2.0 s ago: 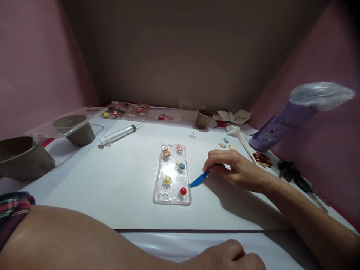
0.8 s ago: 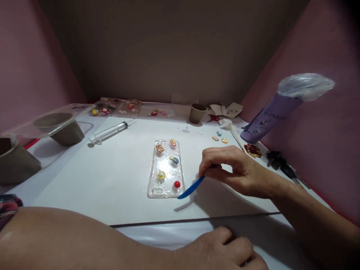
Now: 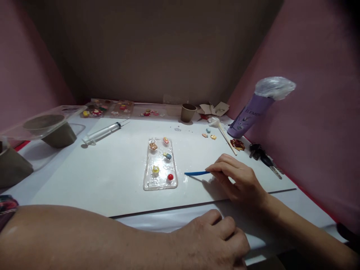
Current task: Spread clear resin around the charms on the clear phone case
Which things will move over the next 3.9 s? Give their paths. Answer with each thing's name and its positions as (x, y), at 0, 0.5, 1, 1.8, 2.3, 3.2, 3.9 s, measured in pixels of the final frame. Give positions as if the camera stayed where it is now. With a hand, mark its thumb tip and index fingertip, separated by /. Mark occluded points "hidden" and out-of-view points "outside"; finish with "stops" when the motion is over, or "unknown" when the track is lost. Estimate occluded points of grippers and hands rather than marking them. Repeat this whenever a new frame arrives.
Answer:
blue plastic spatula: (199, 173) (199, 176) (197, 176) (199, 172) (201, 170) (201, 162) (194, 175)
left hand: (247, 256)/(243, 253) (245, 257)/(239, 252) (246, 257)/(238, 249) (247, 251)/(238, 246) (249, 253)/(239, 243) (249, 254)/(238, 245) (245, 258)/(238, 254)
right hand: (216, 173)/(208, 176) (218, 176)/(209, 179) (216, 177)/(208, 179) (217, 172)/(209, 175) (218, 166)/(211, 170) (213, 155)/(209, 160) (206, 171)/(202, 176)

